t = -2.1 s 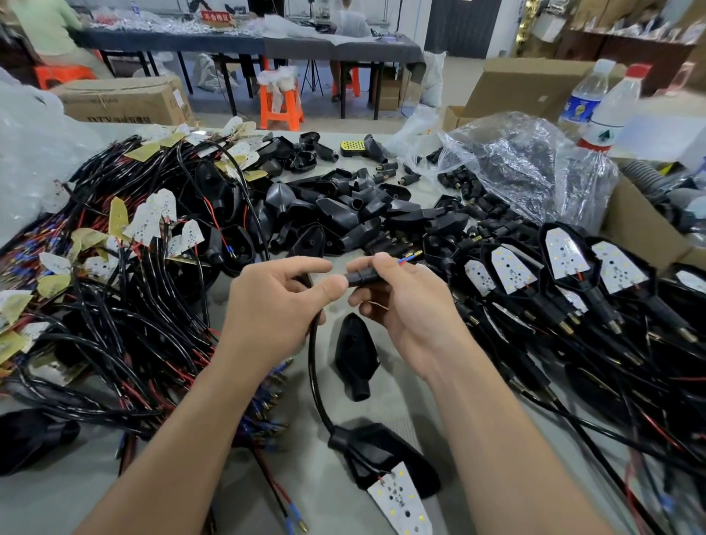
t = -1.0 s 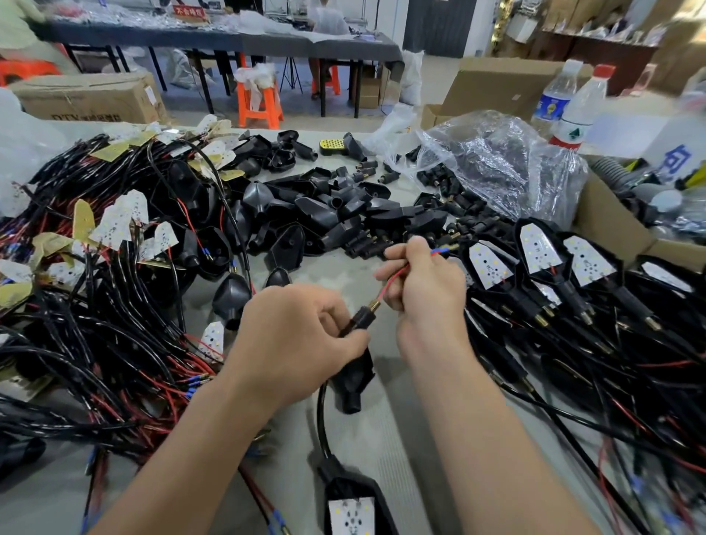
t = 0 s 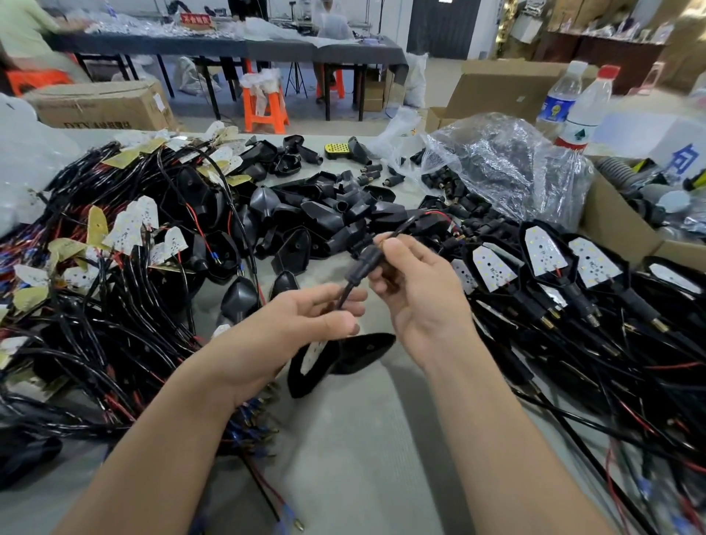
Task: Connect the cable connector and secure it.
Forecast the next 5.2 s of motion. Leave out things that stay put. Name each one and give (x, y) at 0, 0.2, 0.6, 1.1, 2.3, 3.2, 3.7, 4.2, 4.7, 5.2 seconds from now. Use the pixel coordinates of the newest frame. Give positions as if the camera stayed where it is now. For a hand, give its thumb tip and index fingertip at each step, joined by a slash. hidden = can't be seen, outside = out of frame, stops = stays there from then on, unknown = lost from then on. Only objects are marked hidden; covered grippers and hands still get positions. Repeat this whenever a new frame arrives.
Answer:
black mirror housing with white LED board and cable: (313, 364) (332, 331) (313, 301) (312, 300) (312, 296) (324, 279) (321, 253) (302, 298) (328, 292) (321, 297)
black connector stem with brass thread: (367, 263) (396, 248) (380, 260) (357, 277) (356, 284) (371, 262) (375, 227) (352, 252) (382, 268) (374, 261)
left hand: (355, 320)/(369, 295) (339, 295)/(367, 299) (334, 318)/(342, 314) (331, 323)/(342, 312) (322, 311)/(333, 288) (330, 286)/(334, 264) (306, 281)/(305, 244) (268, 267)/(258, 251) (314, 295)/(320, 273) (309, 285)/(340, 289)
right hand: (378, 247)/(373, 244) (410, 234)/(404, 229) (393, 258)/(388, 244) (357, 265)/(353, 261) (354, 263)/(359, 285) (359, 244)/(356, 275) (365, 208)/(350, 231) (330, 237)/(342, 265) (363, 260)/(358, 267) (357, 244)/(350, 256)

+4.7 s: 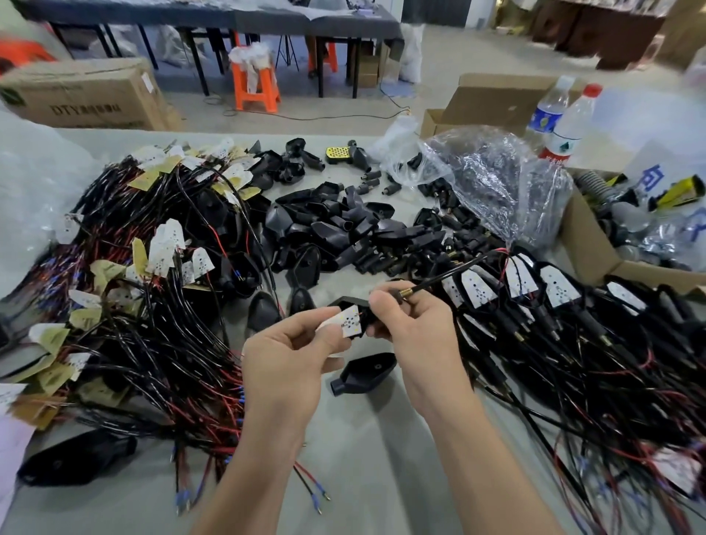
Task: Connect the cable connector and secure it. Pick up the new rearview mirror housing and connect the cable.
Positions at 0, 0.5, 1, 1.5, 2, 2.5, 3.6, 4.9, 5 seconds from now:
black mirror housing with white LED board and cable: (344, 320) (340, 327) (295, 326) (332, 325) (486, 305) (467, 294) (409, 298) hidden hidden
black connector stem with brass thread: (388, 301) (383, 300) (339, 292) (388, 316) (534, 325) (506, 324) (447, 339) hidden hidden
LED board with black cable and red wires: hidden hidden hidden hidden hidden hidden hidden (346, 182) (369, 222)
left hand: (334, 325)/(341, 310) (333, 322)/(356, 322) (293, 323)/(312, 326) (325, 331)/(351, 308) (461, 285)/(486, 296) (459, 294)/(447, 266) (255, 320)/(266, 302) (244, 296)/(269, 286) (255, 294)/(281, 287)
right hand: (373, 295)/(369, 301) (369, 286)/(364, 297) (389, 261)/(401, 269) (412, 313)/(408, 298) (560, 329)/(578, 361) (524, 363)/(526, 331) (298, 324)/(293, 297) (329, 247)/(320, 246) (333, 275)/(325, 277)

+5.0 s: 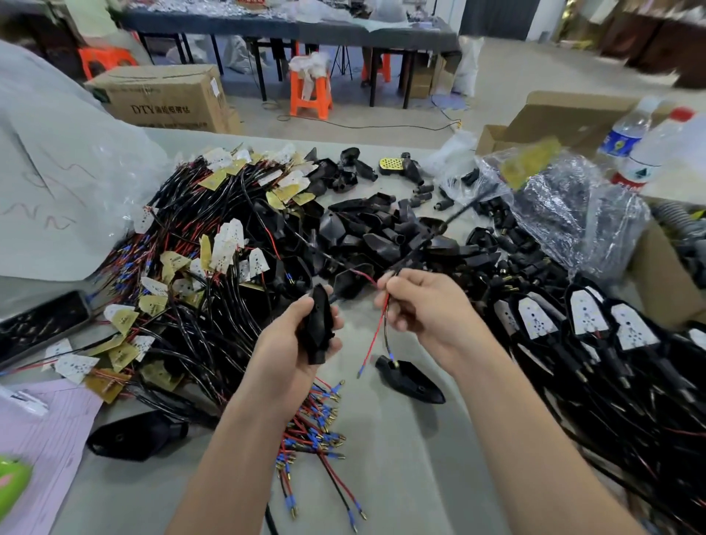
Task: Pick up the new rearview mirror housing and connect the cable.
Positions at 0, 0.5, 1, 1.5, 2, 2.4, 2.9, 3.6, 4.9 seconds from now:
black mirror housing shell: (317, 324) (365, 321) (365, 331) (369, 322) (374, 328) (372, 326) (377, 321) (393, 328) (379, 327)
LED board with black cable and red wires: (430, 239) (432, 268) (460, 292) (462, 306) (465, 307) (464, 310) stops
left hand: (309, 299)/(335, 295) (359, 306)/(376, 298) (369, 316)/(388, 312) (377, 321)/(382, 306) (376, 317)/(384, 315) (371, 304)/(382, 314) (361, 317)/(384, 306) (373, 329)/(376, 316) (363, 313)/(366, 317)
right hand: (387, 288)/(380, 290) (402, 316)/(397, 306) (429, 310)/(428, 304) (411, 323)/(417, 320) (410, 321)/(412, 319) (410, 324)/(410, 319) (406, 328)/(405, 322) (416, 319)/(419, 312) (398, 324)/(398, 322)

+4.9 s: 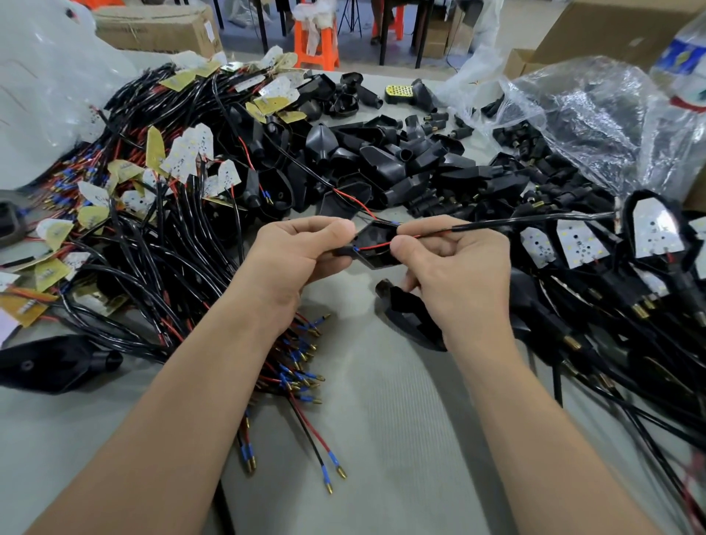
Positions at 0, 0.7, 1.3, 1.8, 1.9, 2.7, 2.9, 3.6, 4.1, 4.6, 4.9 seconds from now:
black mirror housing shell: (373, 245) (369, 246) (390, 253) (369, 256) (367, 256) (359, 255) (385, 234) (381, 237) (399, 209) (453, 198) (479, 201)
LED board with black cable and red wires: (485, 224) (489, 234) (495, 224) (460, 219) (463, 226) (422, 227) (426, 210) (408, 197) (418, 200) (391, 222) (395, 191)
left hand: (353, 229)/(356, 230) (342, 226)/(350, 223) (362, 243)/(369, 230) (314, 216)/(316, 194) (315, 215)/(317, 192) (311, 212)/(320, 201) (333, 201)/(353, 246) (369, 268)/(360, 298) (379, 271)/(396, 285) (350, 261)/(395, 238) (309, 230)/(342, 214)
right hand: (397, 242)/(398, 238) (392, 261)/(383, 254) (391, 235)/(399, 239) (373, 298)/(359, 242) (366, 307)/(354, 255) (347, 279)/(351, 265) (394, 260)/(382, 239) (399, 264)/(380, 245) (411, 229)/(378, 221) (435, 230)/(454, 228) (446, 222)/(443, 212)

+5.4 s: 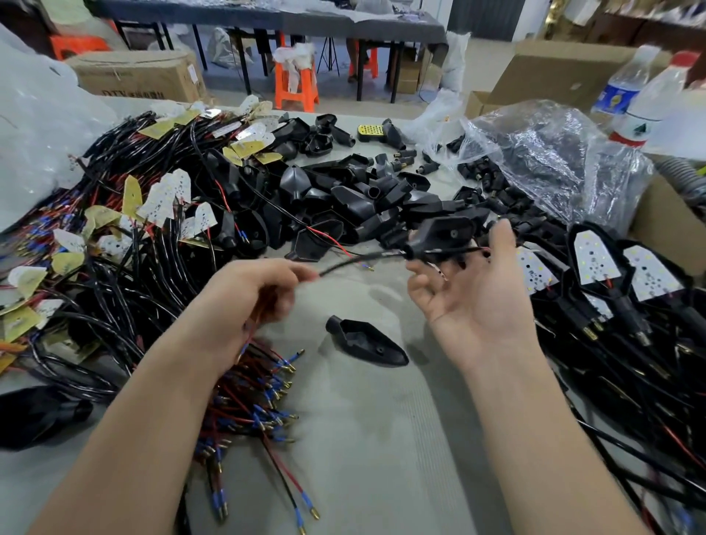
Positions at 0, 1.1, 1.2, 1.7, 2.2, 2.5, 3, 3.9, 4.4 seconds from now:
black mirror housing shell: (441, 238) (353, 282) (354, 283) (369, 289) (354, 275) (351, 273) (365, 289) (314, 268) (257, 247)
LED board with black cable and red wires: (359, 259) (352, 367) (353, 368) (360, 373) (362, 379) (359, 376) (366, 390) (347, 373) (344, 279)
left hand: (291, 280)/(315, 281) (342, 299)/(362, 258) (346, 301)/(365, 261) (359, 299)/(372, 259) (345, 284)/(368, 247) (341, 279)/(362, 244) (359, 299)/(378, 259) (305, 263)/(318, 253) (255, 249)/(256, 243)
right hand: (480, 219)/(428, 224) (371, 273)/(388, 285) (370, 275)/(381, 278) (367, 279)/(349, 288) (360, 293)/(338, 297) (353, 292)/(354, 276) (393, 261)/(392, 243) (373, 265)/(371, 266) (381, 301)/(372, 297)

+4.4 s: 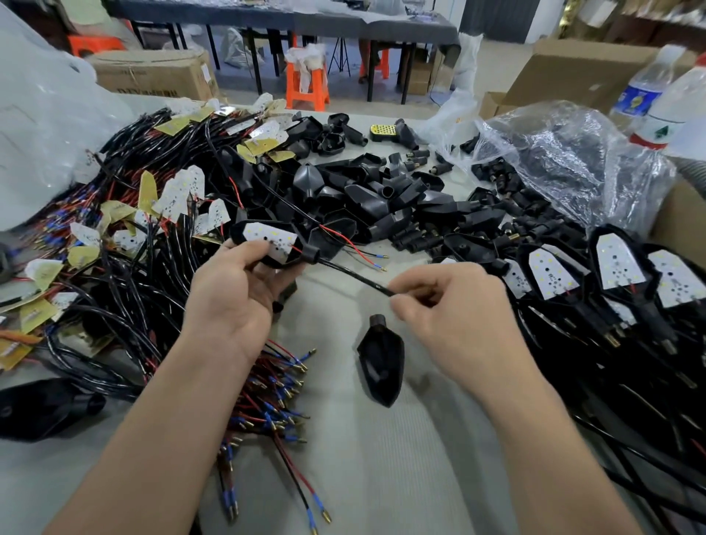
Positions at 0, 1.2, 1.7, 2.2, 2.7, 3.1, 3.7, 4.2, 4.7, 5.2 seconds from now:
black mirror housing shell: (271, 244) (421, 442) (402, 449) (431, 465) (431, 463) (431, 461) (429, 461) (427, 454) stops
LED board with black cable and red wires: (359, 278) (410, 330) (329, 296) (354, 342) (341, 364) (336, 350) (325, 343) (322, 360) (321, 368) (345, 382)
black connector stem with brass thread: hidden hidden hidden hidden hidden hidden (394, 268) (356, 302) (381, 272) (402, 255)
left hand: (269, 246)/(270, 239) (331, 253)/(360, 268) (290, 251)/(299, 239) (294, 249)/(315, 250) (314, 261)/(316, 253) (300, 248)/(303, 244) (279, 235)/(276, 241) (281, 246)/(284, 245) (321, 260)/(326, 262) (352, 282)/(361, 278)
right hand: (396, 301)/(387, 297) (374, 294)/(351, 295) (349, 318)/(333, 328) (400, 297)/(378, 289) (423, 258)/(418, 238) (423, 252)/(418, 246) (411, 268)/(386, 258) (381, 316)/(346, 284) (381, 301)/(355, 257) (389, 266)/(393, 239)

